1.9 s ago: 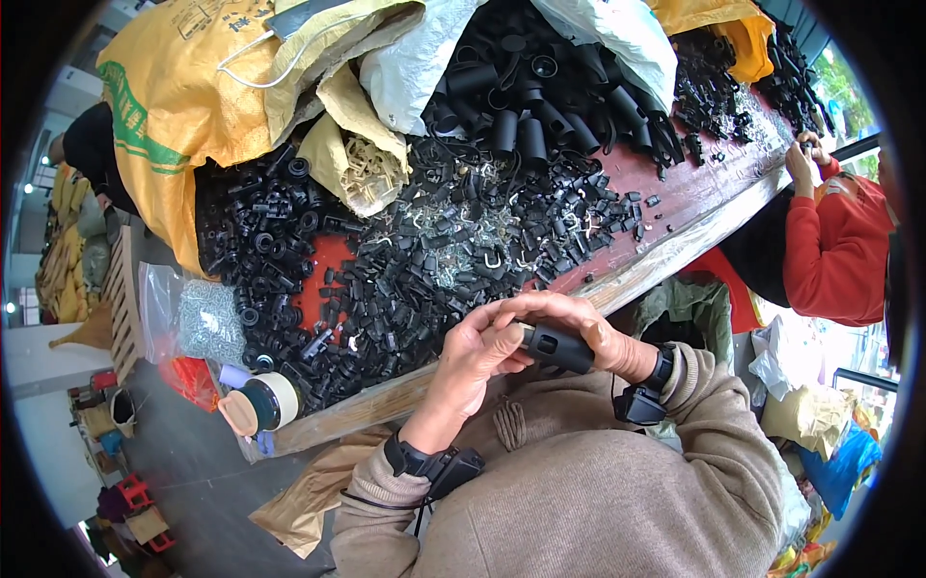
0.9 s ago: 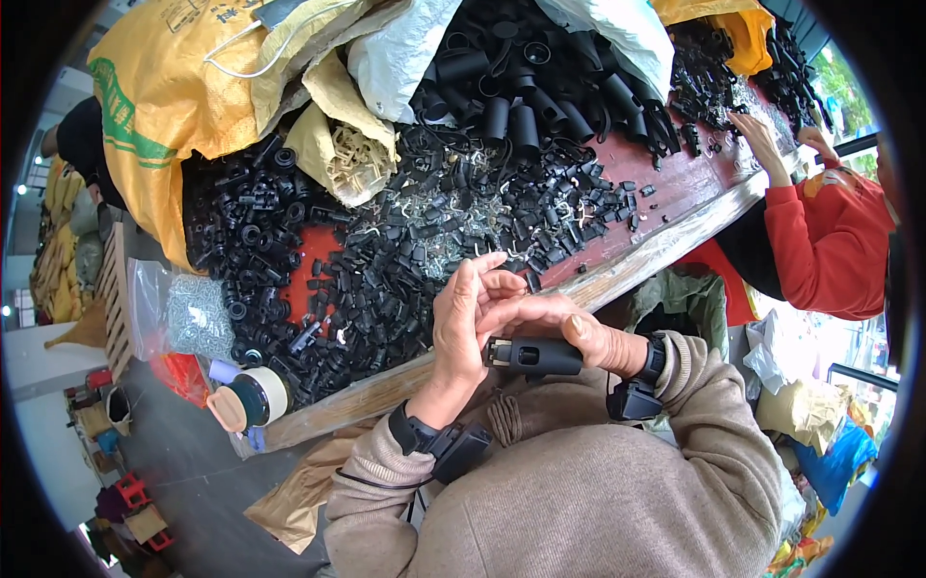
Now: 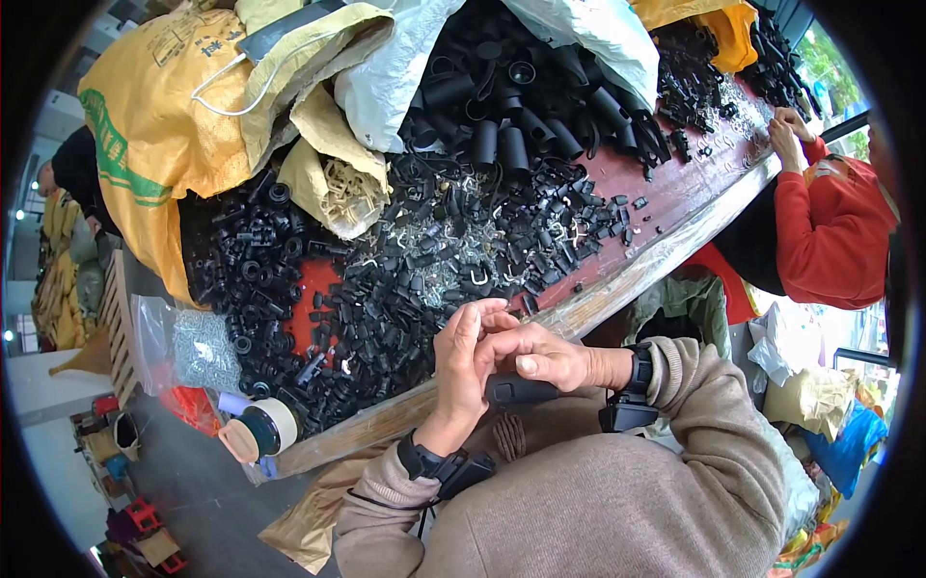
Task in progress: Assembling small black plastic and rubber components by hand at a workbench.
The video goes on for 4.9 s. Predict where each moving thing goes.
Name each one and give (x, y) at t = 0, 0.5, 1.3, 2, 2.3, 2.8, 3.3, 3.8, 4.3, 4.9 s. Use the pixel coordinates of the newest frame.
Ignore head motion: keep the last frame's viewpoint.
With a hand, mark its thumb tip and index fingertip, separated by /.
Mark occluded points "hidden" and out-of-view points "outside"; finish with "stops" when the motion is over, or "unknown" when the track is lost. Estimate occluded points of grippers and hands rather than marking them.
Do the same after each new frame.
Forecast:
black cylindrical plastic housing: (521, 390) (507, 393) (492, 373) (511, 331) (507, 360) (502, 360) (505, 364) (502, 375) (498, 371) (692, 333)
left hand: (464, 306)/(503, 303) (475, 320)/(500, 311) (470, 317)/(480, 294) (524, 345)/(505, 314) (529, 371)/(510, 343) (520, 367)/(498, 345) (521, 373)/(497, 346) (510, 382)/(496, 350) (499, 382)/(483, 351) (305, 304)/(284, 287)
right hand: (525, 366)/(482, 379) (507, 404)/(485, 391) (489, 398)/(465, 375) (506, 387)/(483, 291) (506, 402)/(478, 318) (496, 392)/(469, 324) (496, 390)/(469, 331) (496, 390)/(468, 340) (497, 388)/(470, 340) (683, 345)/(693, 326)

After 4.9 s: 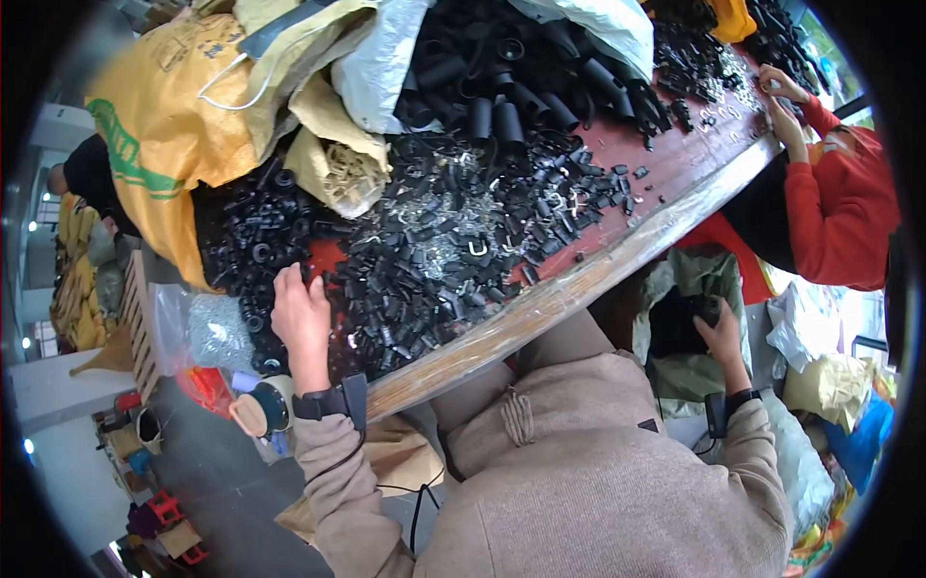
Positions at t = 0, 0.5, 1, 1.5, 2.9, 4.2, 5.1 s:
black plastic valve core: hidden (316, 287) (392, 285) (478, 285) (476, 275) (471, 269) (438, 337)
left hand: (317, 281)/(297, 266) (324, 279)/(314, 276) (366, 285)/(378, 260) (458, 280)/(485, 276) (501, 265)/(504, 269) (496, 258)/(500, 267) (463, 324)/(462, 314)
right hand: (696, 323)/(706, 304) (569, 266)/(566, 255) (540, 238)/(537, 230) (524, 248)/(525, 257) (510, 266)/(511, 261) (521, 250)/(521, 257) (538, 382)/(525, 371)

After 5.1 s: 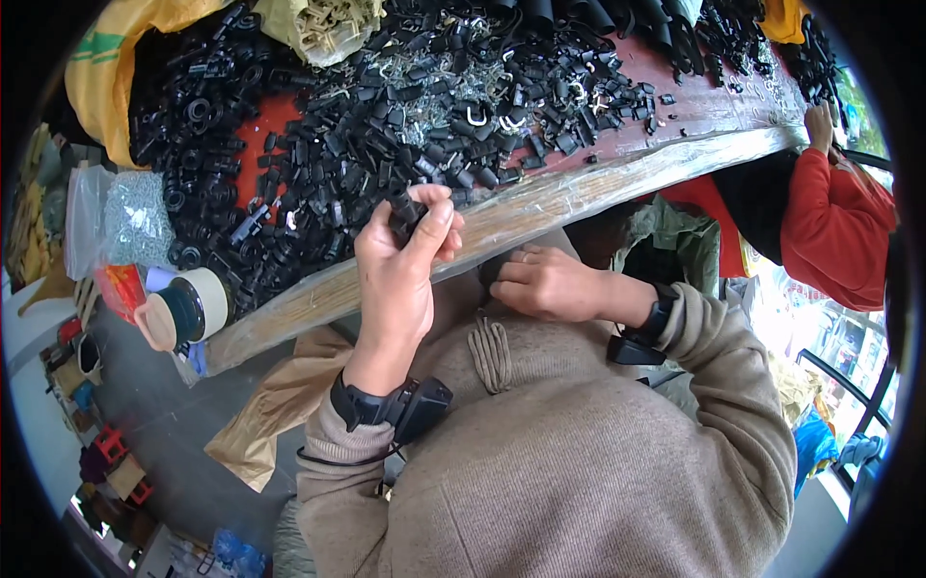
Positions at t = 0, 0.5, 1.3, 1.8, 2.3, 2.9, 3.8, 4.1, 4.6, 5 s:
black plastic valve core: (407, 218) (358, 258) (366, 247) (372, 251) (380, 251) (374, 249) (365, 255) (364, 254) (362, 251) (398, 237)
left hand: (446, 203)/(443, 193) (392, 243)/(392, 230) (400, 235)/(401, 222) (405, 241)/(406, 228) (412, 242)/(413, 230) (407, 238)/(409, 225) (395, 241)/(396, 226) (395, 243)/(398, 226) (388, 239)/(395, 222) (420, 236)/(429, 215)
right hand: (514, 301)/(499, 285) (500, 301)/(503, 296) (508, 318)/(507, 317) (485, 276)/(465, 257) (457, 245)/(438, 234) (462, 267)/(446, 263) (504, 301)/(506, 298) (507, 313)/(508, 307) (496, 307)/(490, 303) (559, 286)/(540, 276)

